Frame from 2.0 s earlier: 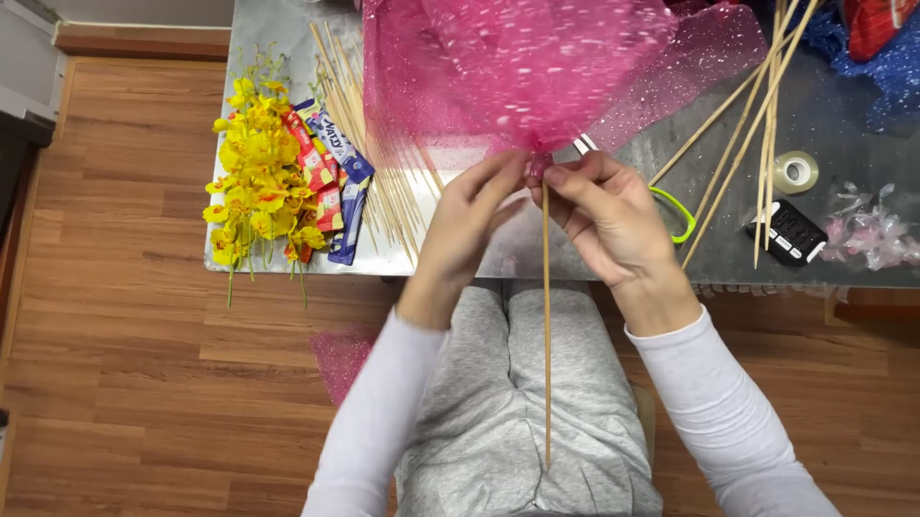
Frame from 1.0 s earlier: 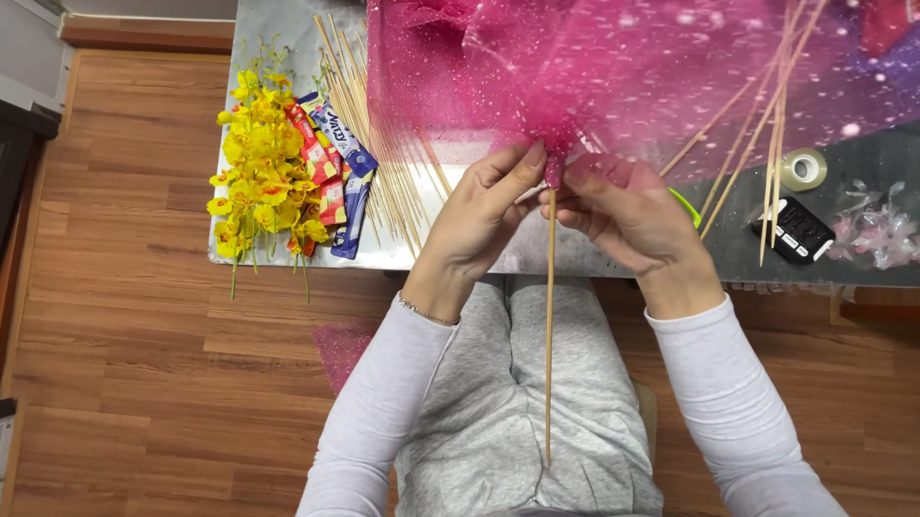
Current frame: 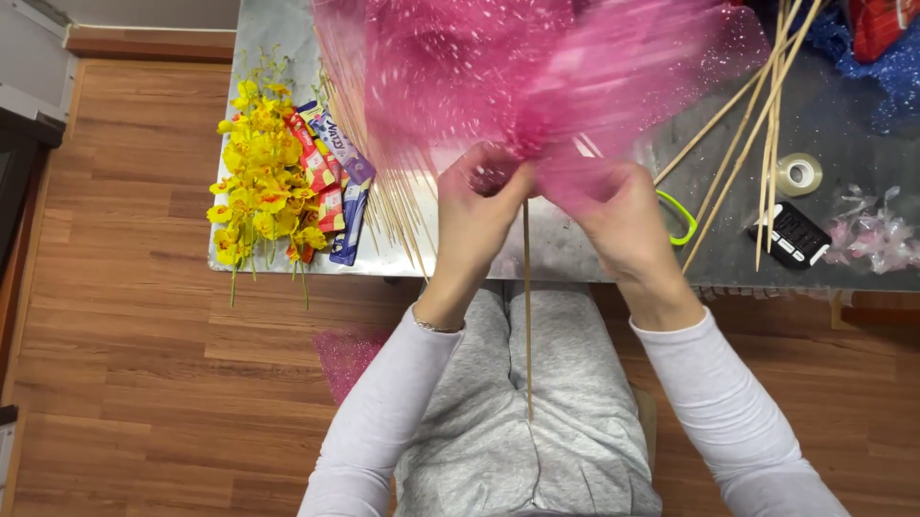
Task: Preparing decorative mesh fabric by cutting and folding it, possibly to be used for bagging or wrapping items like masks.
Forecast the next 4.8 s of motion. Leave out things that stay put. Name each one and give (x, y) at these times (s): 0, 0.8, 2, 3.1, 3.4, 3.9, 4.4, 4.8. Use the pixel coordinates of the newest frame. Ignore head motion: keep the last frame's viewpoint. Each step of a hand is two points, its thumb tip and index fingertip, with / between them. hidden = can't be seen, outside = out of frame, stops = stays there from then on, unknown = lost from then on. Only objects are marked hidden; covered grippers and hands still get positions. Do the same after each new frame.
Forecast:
pink glitter mesh on a bamboo skewer: (546, 108) (524, 106) (517, 104) (530, 108) (532, 107) (528, 106) (530, 100) (536, 100)
left hand: (540, 168)/(526, 161) (537, 163)/(542, 147) (531, 162)/(519, 162) (532, 163)/(519, 162) (531, 156)/(533, 149) (555, 172)/(537, 147) (542, 148)/(542, 150) (541, 154)/(549, 154)
right hand: (533, 182)/(543, 170) (550, 180)/(543, 167) (534, 174)/(532, 177) (529, 172)/(533, 178) (545, 170)/(536, 168) (551, 178)/(545, 171) (552, 165)/(549, 169) (550, 168)/(550, 167)

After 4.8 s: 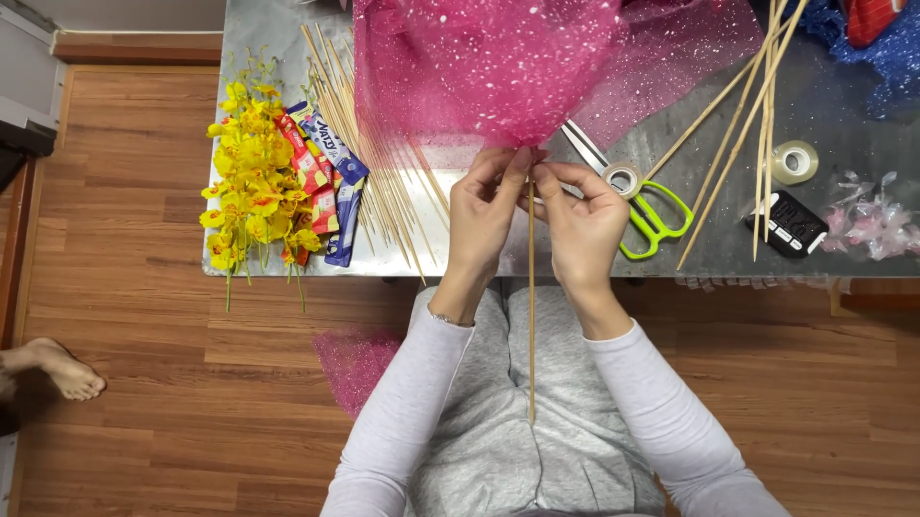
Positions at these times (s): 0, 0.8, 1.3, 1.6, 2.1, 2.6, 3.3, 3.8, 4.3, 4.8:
pink glitter mesh on a bamboo skewer: (525, 101) (557, 94) (559, 102) (571, 109) (601, 101) (610, 98) (645, 46) (676, 84) (692, 98) (646, 159)
left hand: (531, 155)/(540, 155) (565, 163)/(553, 151) (545, 158)/(550, 157) (566, 160)/(569, 152) (606, 163)/(582, 149) (632, 157)/(603, 147) (635, 158)/(618, 143) (674, 197)/(593, 127) (514, 142)/(502, 116) (653, 4)/outside
right hand: (541, 169)/(541, 168) (562, 163)/(569, 162) (559, 174)/(568, 173) (577, 171)/(591, 168) (602, 174)/(595, 168) (614, 151)/(601, 146) (625, 165)/(626, 163) (680, 181)/(686, 172) (690, 195)/(688, 194) (647, 243)/(643, 239)

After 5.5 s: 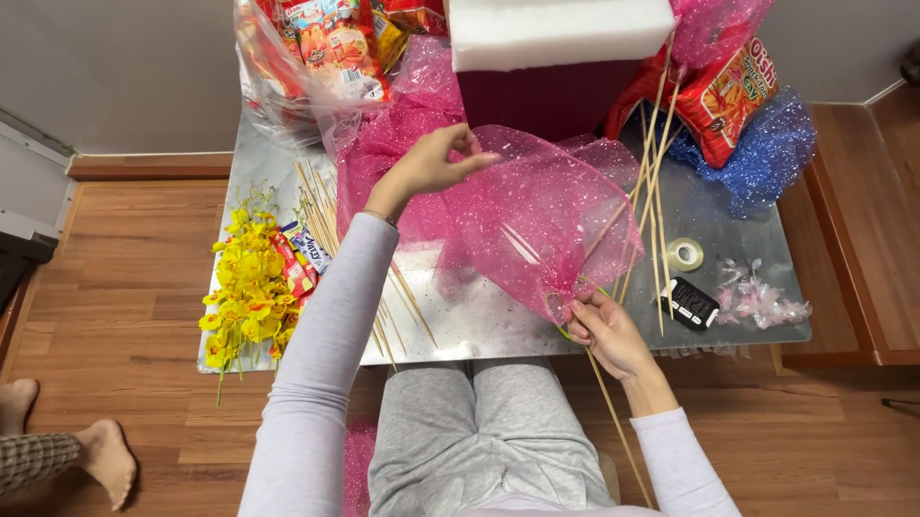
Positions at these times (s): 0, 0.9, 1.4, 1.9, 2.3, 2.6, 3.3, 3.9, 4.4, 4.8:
pink glitter mesh on a bamboo skewer: (553, 237) (553, 189) (542, 180) (525, 178) (517, 179) (515, 177) (514, 174) (519, 168) (512, 173) (527, 165)
left hand: (491, 159)/(477, 155) (557, 262)/(448, 215) (529, 232)/(521, 217) (509, 219)/(488, 226) (515, 224)/(497, 225) (510, 226)/(499, 228) (506, 220)/(494, 230) (518, 227)/(511, 227) (508, 222)/(504, 230) (491, 207)/(519, 219)
right hand: (574, 301)/(572, 301) (559, 256)/(556, 250) (559, 222)/(612, 192) (612, 182)/(640, 159) (581, 170)/(618, 118) (572, 169)/(588, 134) (621, 175)/(606, 95) (518, 75)/(515, 61) (619, 141)/(639, 84) (525, 216)/(553, 199)

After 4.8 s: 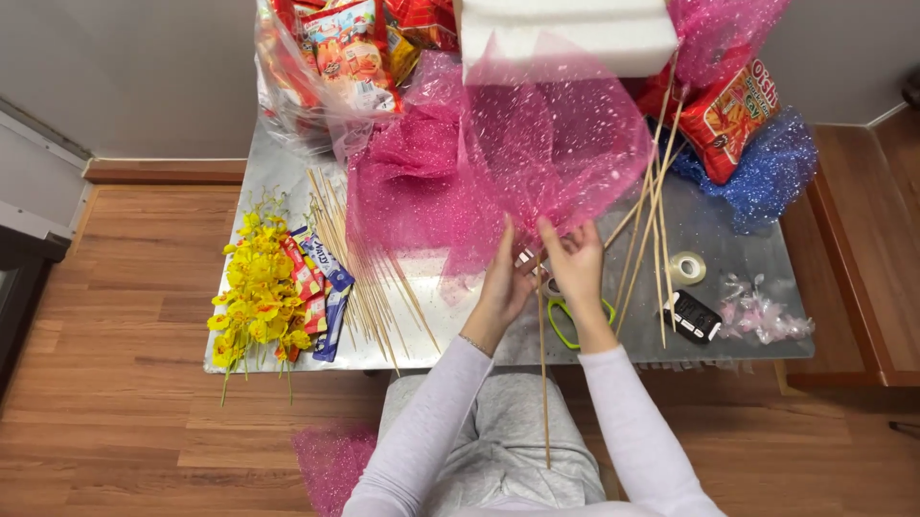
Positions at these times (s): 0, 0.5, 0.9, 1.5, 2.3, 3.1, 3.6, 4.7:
pink glitter mesh on a bamboo skewer: (543, 175) (556, 173) (566, 172) (571, 171) (556, 176) (546, 179) stops
left hand: (509, 213)/(533, 227) (474, 185)/(470, 197) (466, 157)/(462, 135) (540, 87)/(542, 85) (546, 84)/(543, 54) (535, 77)/(535, 64) (539, 78)/(531, 75) (541, 66)/(542, 71)
right hand: (540, 224)/(566, 209) (550, 223)/(559, 223) (554, 228)/(554, 230) (549, 235)/(548, 238) (551, 235)/(547, 241) (626, 202)/(627, 175) (604, 208)/(607, 207) (540, 285)/(545, 262)

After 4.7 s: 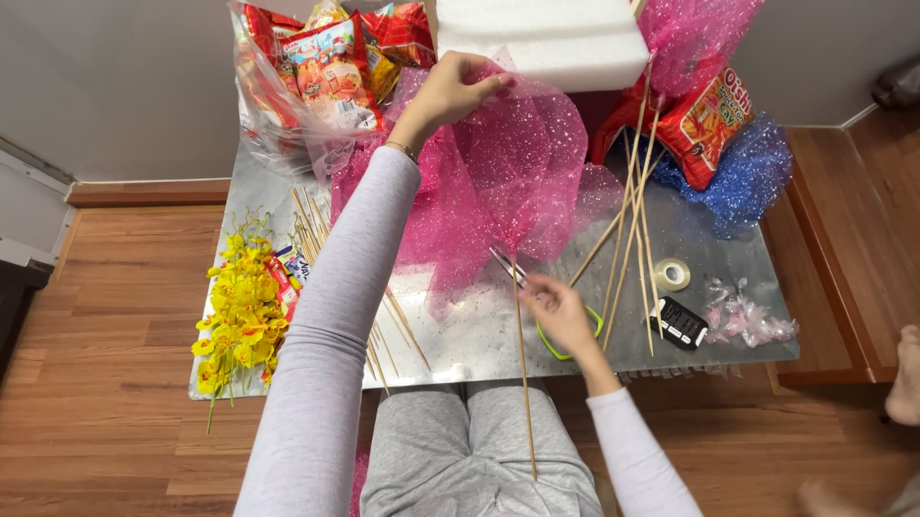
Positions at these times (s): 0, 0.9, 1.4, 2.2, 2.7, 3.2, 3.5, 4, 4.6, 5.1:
pink glitter mesh on a bamboo skewer: (515, 194) (506, 187) (504, 187) (508, 203) (505, 202) (486, 232) (485, 233) (494, 231) (490, 224) (503, 227)
left hand: (510, 82)/(512, 87) (534, 173)/(491, 112) (564, 205)/(613, 155) (575, 209)/(578, 195) (553, 195)/(569, 187) (570, 245)/(558, 235) (595, 226)/(563, 224) (636, 187)/(636, 164) (544, 180)/(547, 145) (547, 151)/(549, 147)
right hand: (521, 300)/(525, 276) (514, 296)/(512, 288) (496, 296)/(495, 290) (498, 298)/(497, 293) (513, 287)/(510, 281) (526, 327)/(527, 319) (527, 325)/(525, 318) (531, 321)/(528, 315) stops

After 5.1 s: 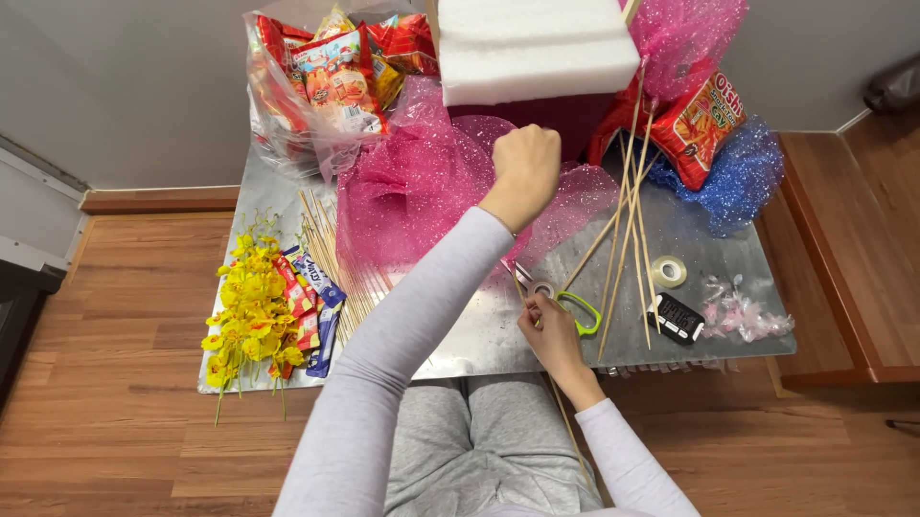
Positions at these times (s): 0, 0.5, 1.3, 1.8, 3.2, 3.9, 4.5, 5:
pink glitter mesh on a bamboo skewer: (496, 223) (507, 218) (487, 239) (486, 245) (502, 239) stops
left hand: (537, 149)/(539, 145) (610, 126)/(573, 92) (585, 222)/(564, 216) (517, 215)/(597, 201) (550, 189)/(569, 184) (547, 192)/(543, 187) (542, 177)/(540, 171) (520, 158)/(516, 157)
right hand: (524, 315)/(527, 311) (532, 312)/(530, 303) (534, 326)/(530, 315) (533, 328)/(529, 316) (534, 332)/(530, 324) stops

